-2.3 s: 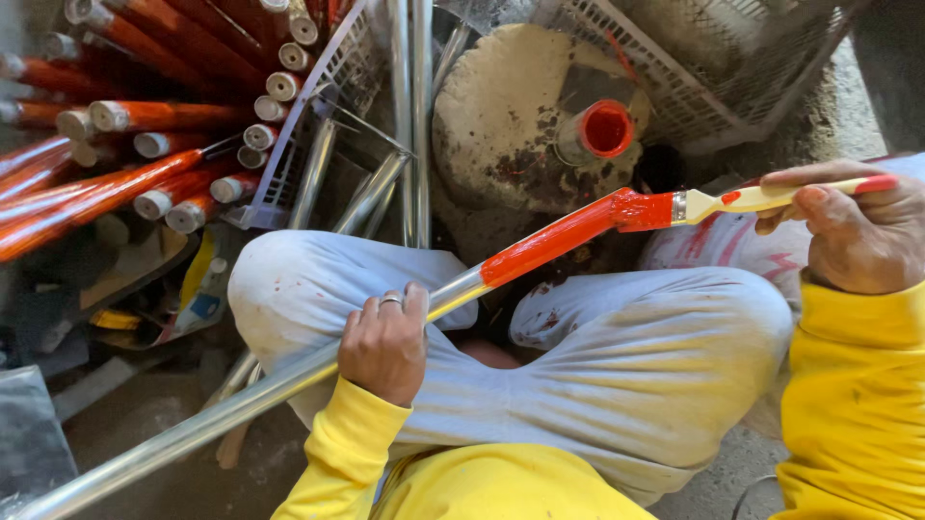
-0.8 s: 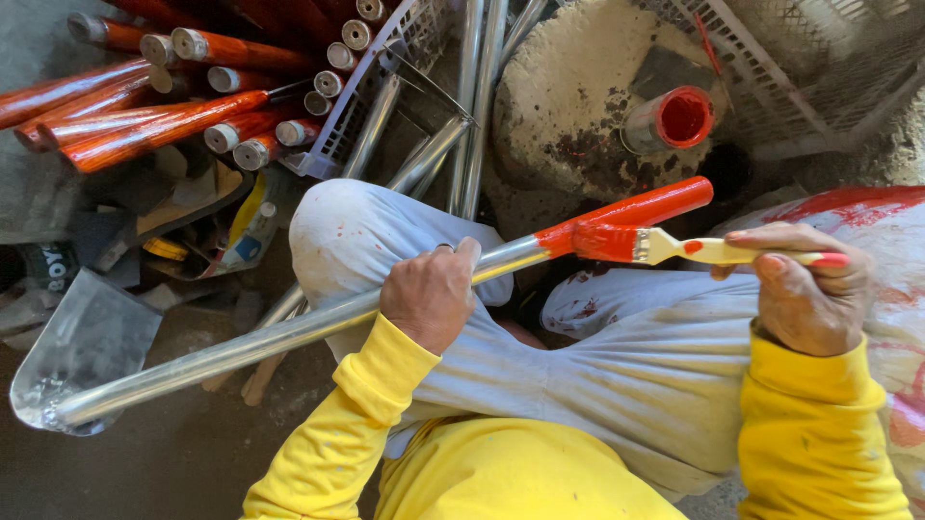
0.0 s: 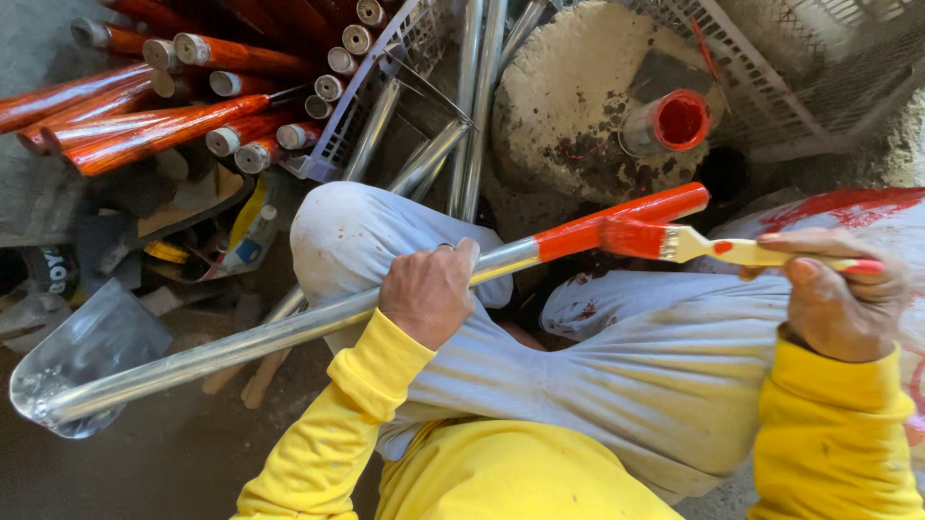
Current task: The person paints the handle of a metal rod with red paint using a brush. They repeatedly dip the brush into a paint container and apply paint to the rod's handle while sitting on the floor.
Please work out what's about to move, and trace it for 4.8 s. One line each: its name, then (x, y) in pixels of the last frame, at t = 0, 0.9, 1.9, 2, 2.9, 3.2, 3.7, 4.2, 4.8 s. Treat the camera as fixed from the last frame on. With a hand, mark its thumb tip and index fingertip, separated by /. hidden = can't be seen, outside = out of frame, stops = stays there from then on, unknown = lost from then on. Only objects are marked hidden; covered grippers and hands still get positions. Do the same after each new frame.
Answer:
metal hoe with red-tipped handle: (358, 308) (355, 304) (368, 300) (365, 298) (351, 301) (349, 301) (348, 300) (348, 298) (333, 297)
paintbrush with cream handle: (731, 250) (807, 240) (746, 287) (722, 286) (737, 265) (697, 280) (696, 280) (679, 282) (805, 258)
right hand: (804, 264)/(776, 247) (896, 263)/(869, 253) (836, 316)/(803, 295) (810, 312)/(775, 291) (798, 284)/(776, 265) (768, 301)/(744, 281) (757, 302)/(734, 281) (744, 301)/(723, 281) (881, 292)/(856, 272)

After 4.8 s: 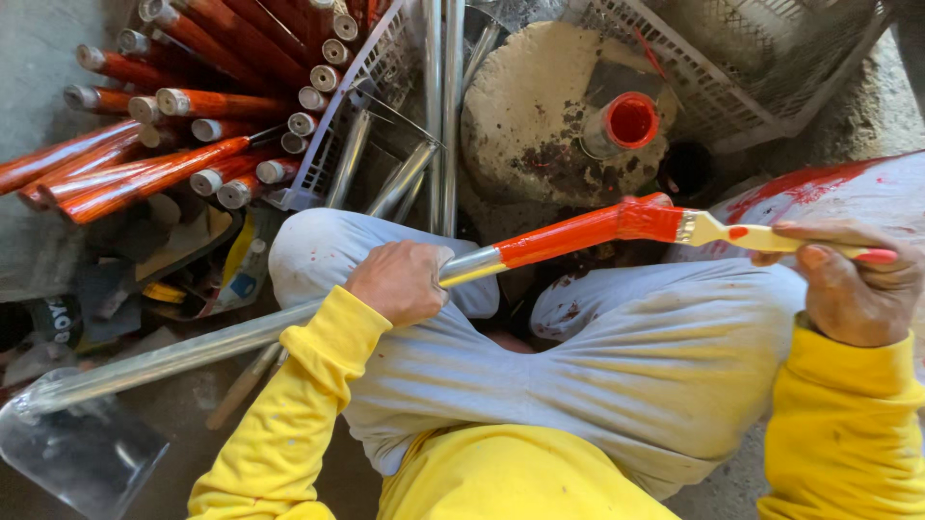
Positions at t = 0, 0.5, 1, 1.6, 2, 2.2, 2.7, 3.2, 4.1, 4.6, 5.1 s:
metal hoe with red-tipped handle: (311, 313) (320, 316) (345, 304) (319, 311) (304, 315) (296, 319) (289, 321) (285, 321) (278, 316) (281, 318) (297, 311)
paintbrush with cream handle: (747, 235) (830, 242) (774, 270) (648, 272) (628, 263) (658, 257) (645, 259) (677, 255) (738, 243) (813, 240) (688, 238)
left hand: (440, 288)/(436, 279) (444, 276)/(441, 256) (442, 275)/(438, 260) (437, 277)/(434, 275) (434, 279)/(435, 275) (434, 284)/(434, 276) (432, 280)/(434, 272) (435, 288)/(432, 276) (438, 291)/(432, 285) (443, 285)/(439, 272) (444, 279)/(440, 272)
right hand: (818, 259)/(794, 244) (905, 300)/(877, 283) (892, 289)/(844, 290) (728, 278)/(695, 276) (704, 268)/(677, 264) (726, 262)/(701, 258) (709, 264)/(684, 261) (744, 268)/(723, 264) (809, 258)/(785, 254) (904, 267)/(870, 266) (766, 238)/(733, 239)

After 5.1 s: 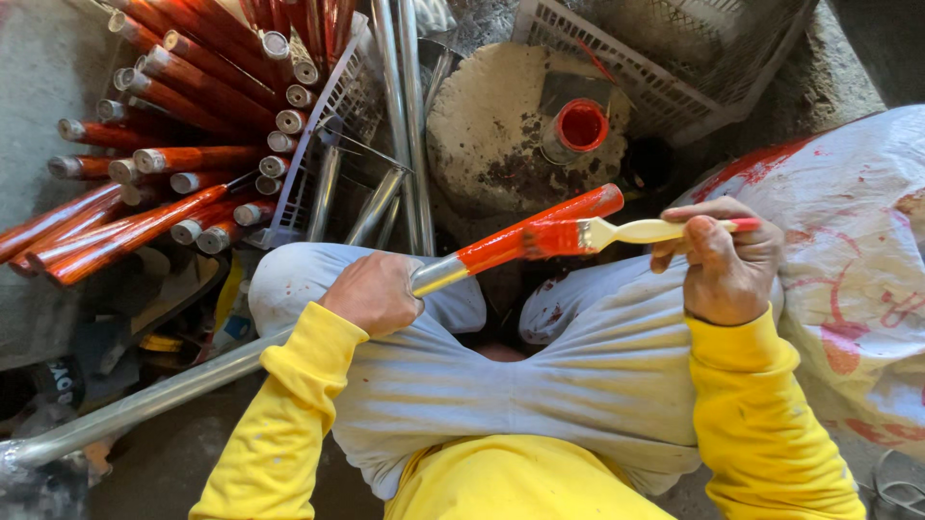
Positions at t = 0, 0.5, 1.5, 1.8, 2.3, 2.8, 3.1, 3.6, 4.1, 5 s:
metal hoe with red-tipped handle: (275, 347) (279, 346) (287, 340) (287, 342) (271, 342) (255, 344) (256, 343) (300, 330) (330, 318) (297, 342)
paintbrush with cream handle: (636, 233) (657, 232) (721, 209) (773, 200) (776, 195) (628, 249) (721, 211) (772, 210) (795, 224) (669, 276)
left hand: (414, 300)/(411, 293) (412, 296)/(416, 286) (412, 294)/(408, 289) (415, 296)/(410, 286) (415, 300)/(412, 291) (418, 309)/(403, 298) (417, 313)/(397, 304) (423, 292)/(421, 263) (401, 255)/(368, 248) (389, 286)/(387, 276)
right hand: (705, 223)/(679, 227) (736, 222)/(707, 228) (783, 208)/(762, 212) (849, 203)/(819, 214) (855, 200)/(838, 207) (696, 246)/(668, 243) (792, 215)/(766, 216) (854, 229)/(829, 233) (896, 250)/(854, 253) (745, 284)/(712, 276)

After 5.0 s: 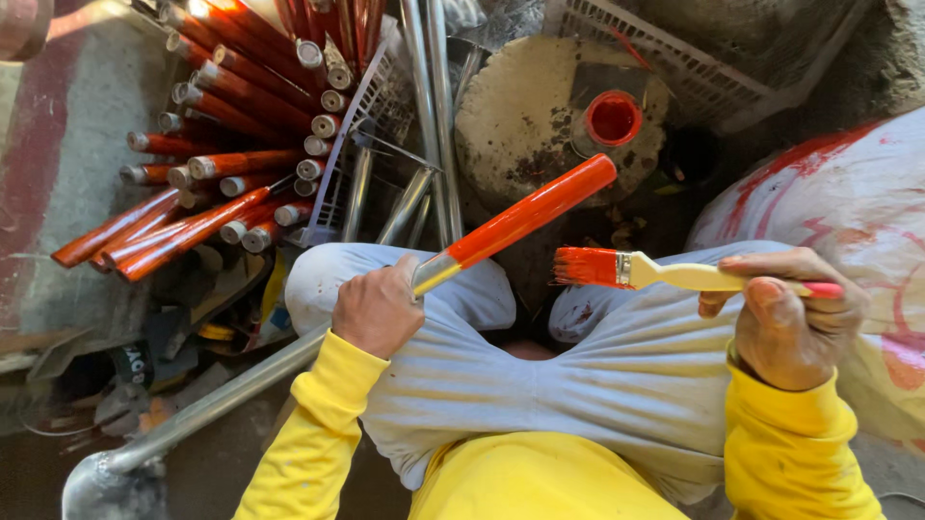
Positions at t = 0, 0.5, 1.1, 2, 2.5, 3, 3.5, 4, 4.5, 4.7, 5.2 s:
metal hoe with red-tipped handle: (325, 339) (334, 336) (335, 344) (311, 352) (312, 351) (323, 344) (335, 343) (340, 346) (347, 333) (343, 339) (339, 351)
paintbrush with cream handle: (689, 276) (705, 265) (713, 247) (660, 252) (609, 270) (753, 230) (583, 271) (822, 204) (801, 236) (762, 240) (585, 282)
left hand: (411, 286)/(409, 276) (417, 288)/(413, 282) (419, 301)/(413, 292) (424, 315)/(422, 309) (422, 314)/(425, 308) (424, 302)/(427, 296) (426, 301)/(425, 293) (437, 319)/(439, 304) (432, 332)/(423, 323) (432, 322)/(427, 316) (426, 306)/(430, 297)
right hand: (770, 284)/(738, 276) (793, 275)/(766, 280) (802, 275)/(764, 265) (707, 269)/(690, 258) (666, 279)/(650, 273) (848, 257)/(814, 248) (647, 268)/(626, 265) (890, 248)/(858, 246) (876, 290)/(840, 287) (833, 280)/(796, 280) (649, 276)/(629, 274)

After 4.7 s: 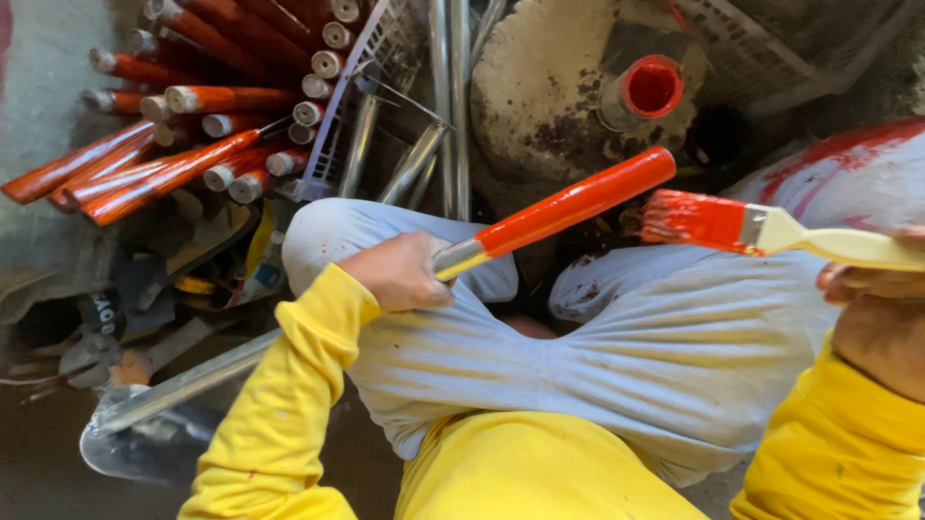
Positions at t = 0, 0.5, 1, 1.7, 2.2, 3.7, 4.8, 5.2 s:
metal hoe with red-tipped handle: (344, 308) (338, 318) (333, 319) (354, 286) (359, 283) (352, 285) (347, 289) (336, 297)
paintbrush with cream handle: (817, 241) (629, 273) (761, 215) (770, 253) (776, 264) (716, 272) (681, 253) (635, 228)
left hand: (444, 297)/(438, 289) (437, 276)/(440, 267) (434, 277)/(437, 271) (466, 266)/(451, 243) (486, 237)/(445, 248) (491, 235)/(437, 242) (455, 245)/(439, 231) (448, 242)/(438, 231)
right hand: (892, 294)/(846, 287) (712, 276)/(680, 268) (858, 241)/(818, 227) (865, 291)/(820, 281) (863, 292)/(819, 282) (827, 299)/(777, 295) (775, 273)/(743, 271) (715, 239)/(686, 226)

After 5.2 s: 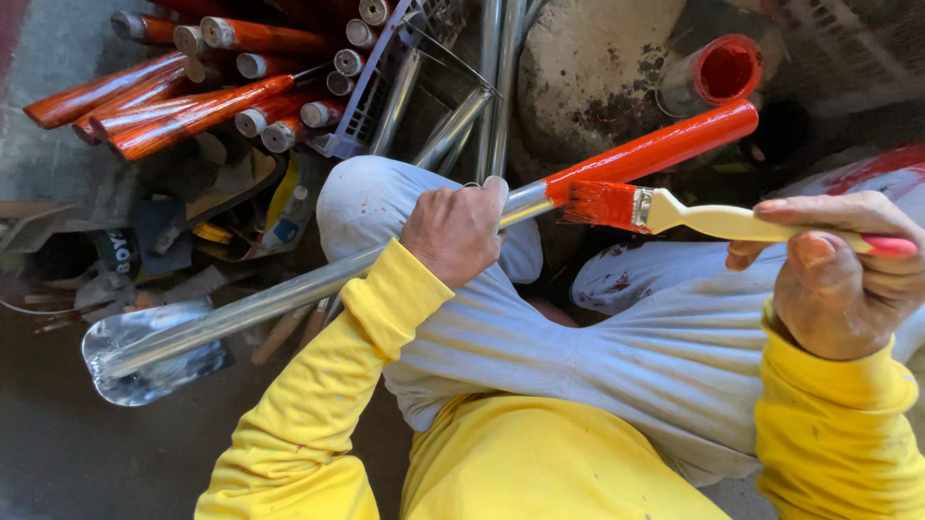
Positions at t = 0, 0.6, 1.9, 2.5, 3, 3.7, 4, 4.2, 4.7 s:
metal hoe with red-tipped handle: (376, 263) (376, 264) (370, 272) (368, 270) (366, 266) (382, 244) (381, 262) (397, 260) (399, 249)
paintbrush with cream handle: (718, 221) (745, 239) outside (900, 90) (868, 107) outside outside outside (892, 252)
left hand: (495, 218)/(487, 205) (495, 221)/(487, 208) (498, 214)/(485, 203) (492, 212)/(480, 203) (494, 214)/(483, 201) (502, 243)/(486, 226) (485, 205)/(477, 192) (485, 194)/(482, 182) (492, 185)/(481, 177)
right hand: (818, 240)/(775, 224) (841, 251)/(804, 250) outside (915, 55)/outside (910, 74)/(895, 69) outside outside outside outside

